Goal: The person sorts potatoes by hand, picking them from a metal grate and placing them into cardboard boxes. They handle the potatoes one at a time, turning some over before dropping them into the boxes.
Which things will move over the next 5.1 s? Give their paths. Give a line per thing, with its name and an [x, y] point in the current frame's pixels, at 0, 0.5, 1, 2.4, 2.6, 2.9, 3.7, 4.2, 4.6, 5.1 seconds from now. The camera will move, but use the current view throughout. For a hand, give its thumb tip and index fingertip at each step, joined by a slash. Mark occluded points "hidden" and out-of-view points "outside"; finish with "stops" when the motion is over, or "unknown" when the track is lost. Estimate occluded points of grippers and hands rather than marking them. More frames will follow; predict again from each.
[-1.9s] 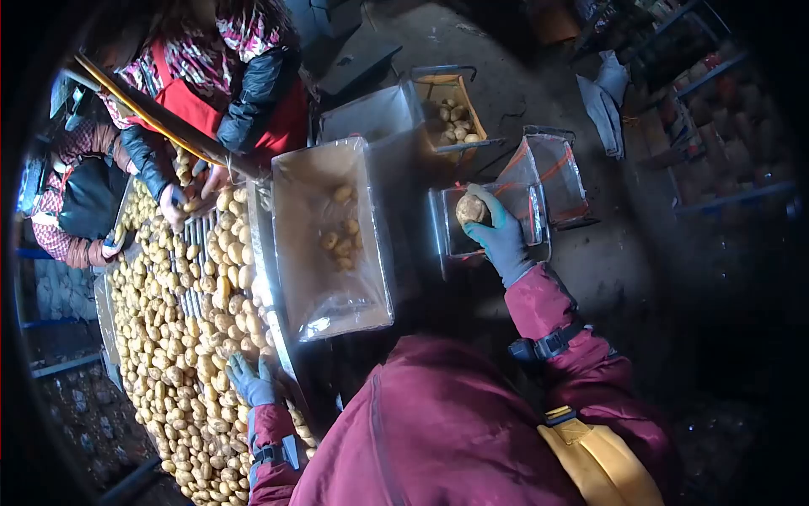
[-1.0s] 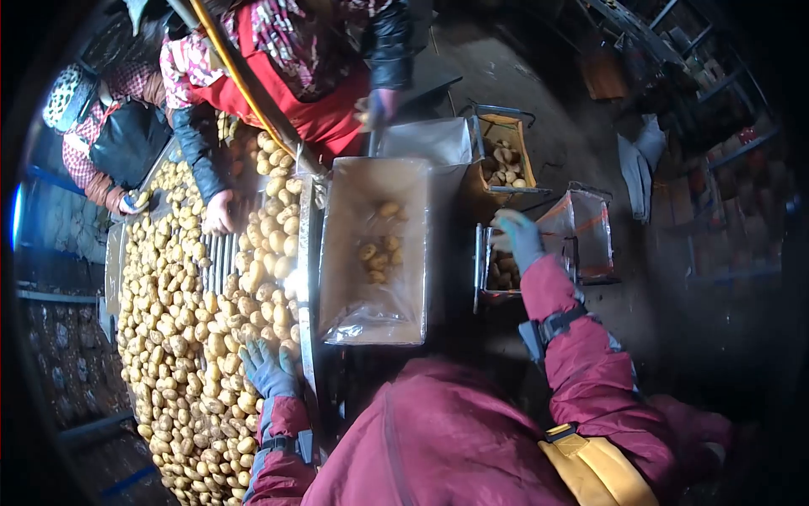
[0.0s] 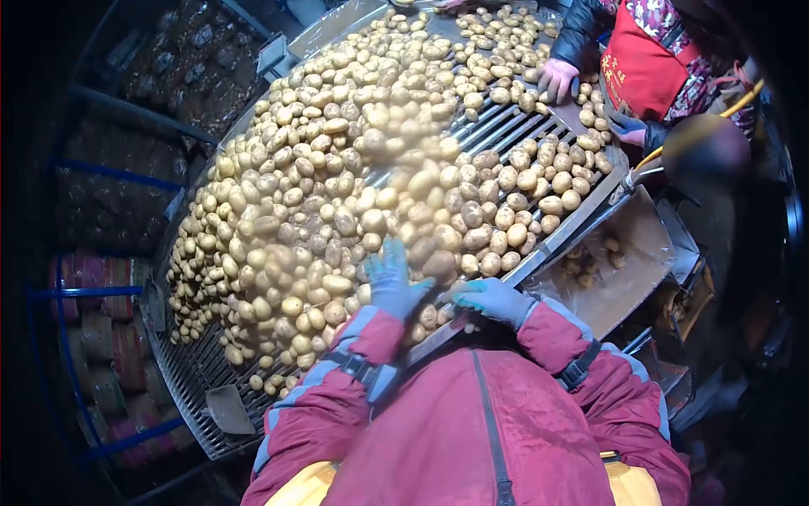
oval mottled potato: hidden [493, 194] [507, 240] [560, 312] [562, 311] [558, 314] [546, 323] [589, 312] [579, 294] hidden
brownish potato: hidden hidden hidden hidden hidden [507, 214] [564, 264] [589, 289] hidden hidden
left hand: [430, 284]/[393, 240] [478, 211]/[462, 172] [364, 228]/[343, 200] [482, 227]/[481, 214] [527, 222]/[518, 193] [513, 203]/[523, 194] [549, 296]/[550, 275] [517, 298]/[522, 287] [404, 258]/[404, 250] [422, 230]/[406, 201]
right hand: [457, 299]/[450, 301] [484, 211]/[483, 209] [522, 232]/[510, 230] [583, 284]/[548, 302] [583, 284]/[550, 298] [580, 285]/[551, 287] [560, 287]/[541, 290] [608, 279]/[585, 287] [607, 266]/[604, 263] [494, 258]/[481, 261]

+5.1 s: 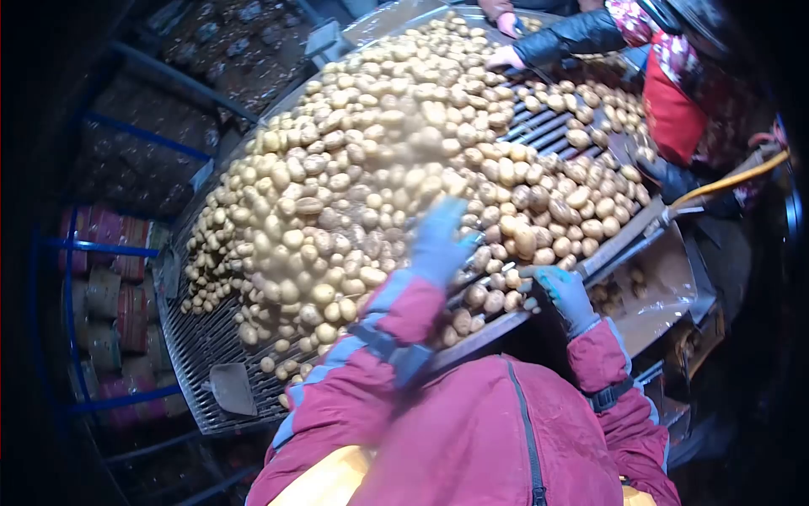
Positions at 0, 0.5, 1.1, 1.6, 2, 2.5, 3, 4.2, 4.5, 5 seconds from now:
brownish potato: hidden hidden hidden hidden hidden hidden hidden [622, 292] [633, 305] [605, 307]
left hand: [474, 235]/[462, 205] [331, 206]/[299, 194] [325, 282]/[291, 276] [361, 254]/[332, 248] [393, 243]/[366, 220] [428, 243]/[406, 213] [432, 281]/[401, 256] [504, 295]/[484, 263] stops
right hand: [540, 273]/[526, 274] [509, 251]/[496, 258] [495, 263]/[488, 267] [478, 294]/[465, 290] [476, 305]/[467, 308] [545, 321]/[526, 324] [583, 313]/[565, 315] [630, 286]/[616, 283] [643, 299]/[624, 291] [603, 294]/[590, 288]

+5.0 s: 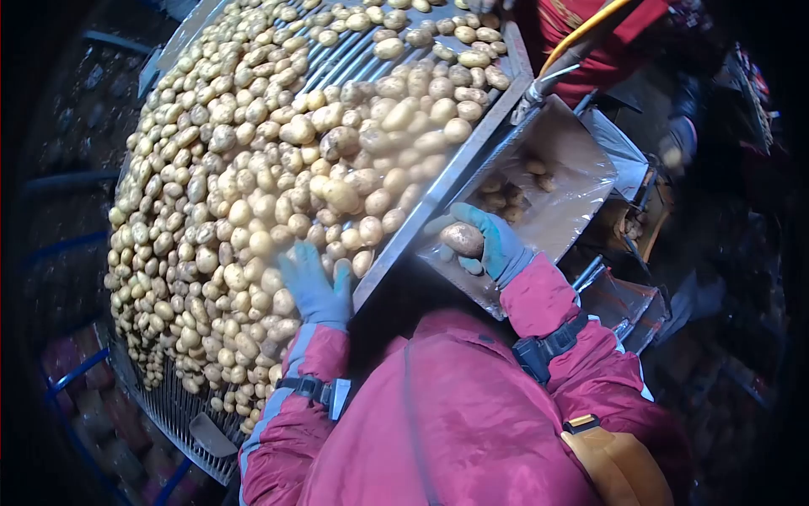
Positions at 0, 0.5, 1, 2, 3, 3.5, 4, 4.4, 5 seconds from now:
brownish potato: [461, 239] [363, 290] [330, 347] [324, 358] [382, 330] hidden hidden hidden hidden
left hand: [344, 267]/[307, 244] [341, 296]/[305, 256] [325, 331]/[319, 317] [314, 337]/[309, 324] [373, 305]/[381, 290] [321, 244]/[293, 214] [379, 291]/[363, 244] stops
right hand: [451, 226]/[434, 222] [378, 243]/[342, 264] [326, 318]/[311, 331] [325, 343]/[310, 362] [389, 297]/[367, 320] [448, 234]/[424, 245] [520, 186]/[522, 187] stops

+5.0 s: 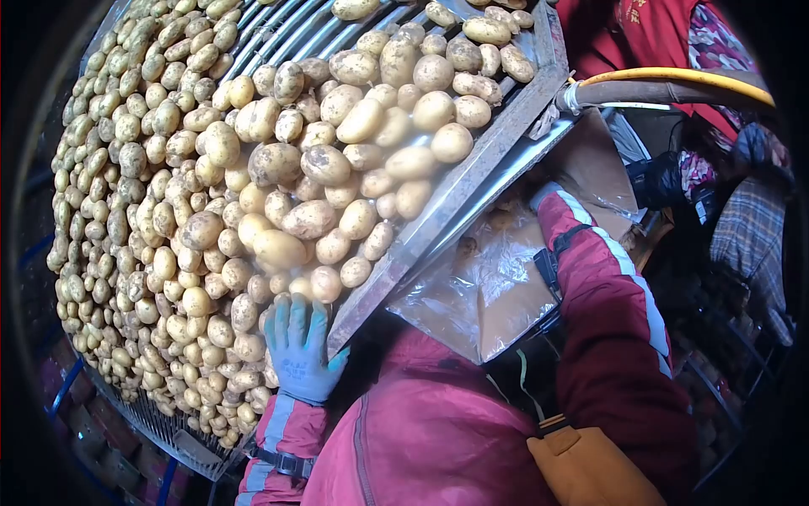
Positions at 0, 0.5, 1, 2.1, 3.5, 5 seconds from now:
pale potato: hidden [527, 197] [506, 292] hidden hidden hidden
left hand: [342, 350]/[317, 302] [342, 351]/[318, 306] [345, 354]/[319, 317] [182, 365]/[164, 354] [256, 391]/[238, 375] [207, 391]/[177, 386]
right hand: [519, 189]/[521, 188] [532, 185]/[523, 180] [513, 270]/[461, 253] [221, 372]/[200, 353] [285, 417]/[273, 408] [299, 410]/[294, 401]

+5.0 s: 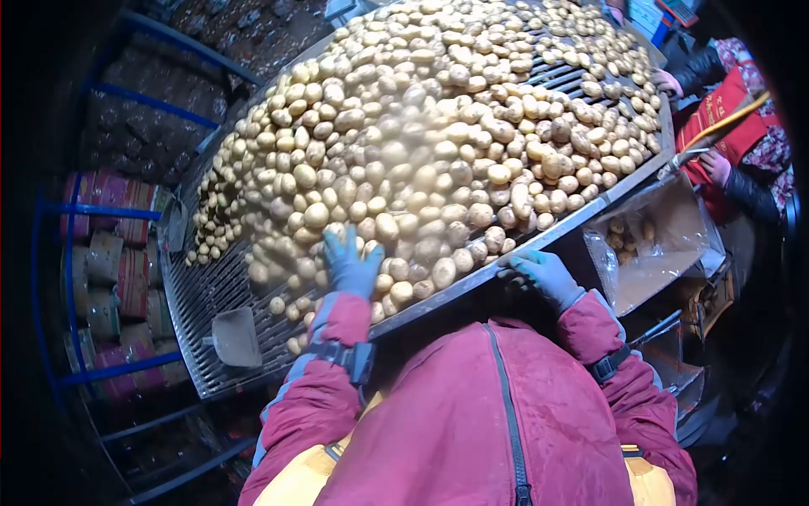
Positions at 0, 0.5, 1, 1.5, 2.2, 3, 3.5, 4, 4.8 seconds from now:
oblong tan potato: hidden hidden hidden [449, 264] [452, 262] [458, 275] [466, 285] [460, 283] [600, 277]
pale yellow potato: hidden hidden hidden hidden hidden hidden hidden [385, 251] [594, 241]
left hand: [378, 251]/[351, 228] [408, 243]/[396, 211] [388, 274]/[388, 261] [455, 273]/[444, 258] [422, 272]/[429, 261] [386, 270]/[380, 257] [393, 274]/[386, 257] [393, 250]/[400, 247] [457, 253]/[461, 243]
right hand: [515, 262]/[504, 263] [450, 228]/[446, 230] [457, 253]/[456, 251] [478, 248]/[472, 249] [451, 255]/[445, 248] [443, 261]/[432, 258] [450, 273]/[435, 265] [440, 256]/[429, 262] [599, 245]/[588, 236]

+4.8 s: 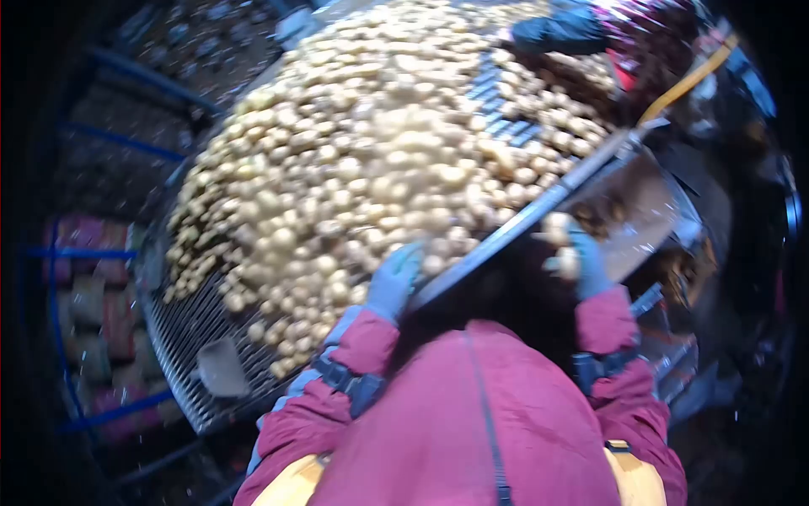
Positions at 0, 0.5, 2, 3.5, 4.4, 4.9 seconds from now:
large yellow potato: hidden hidden [370, 268] [546, 269] [570, 282] [665, 326]
left hand: [417, 260]/[421, 249] [327, 277]/[319, 270] [298, 276]/[278, 250] [528, 298]/[521, 280] [569, 305]/[570, 275] [553, 293]/[553, 285]
right hand: [562, 232]/[550, 225] [534, 187]/[521, 187] [350, 244]/[341, 253] [552, 229]/[534, 221] [572, 282]/[561, 261] [665, 326]/[668, 314]

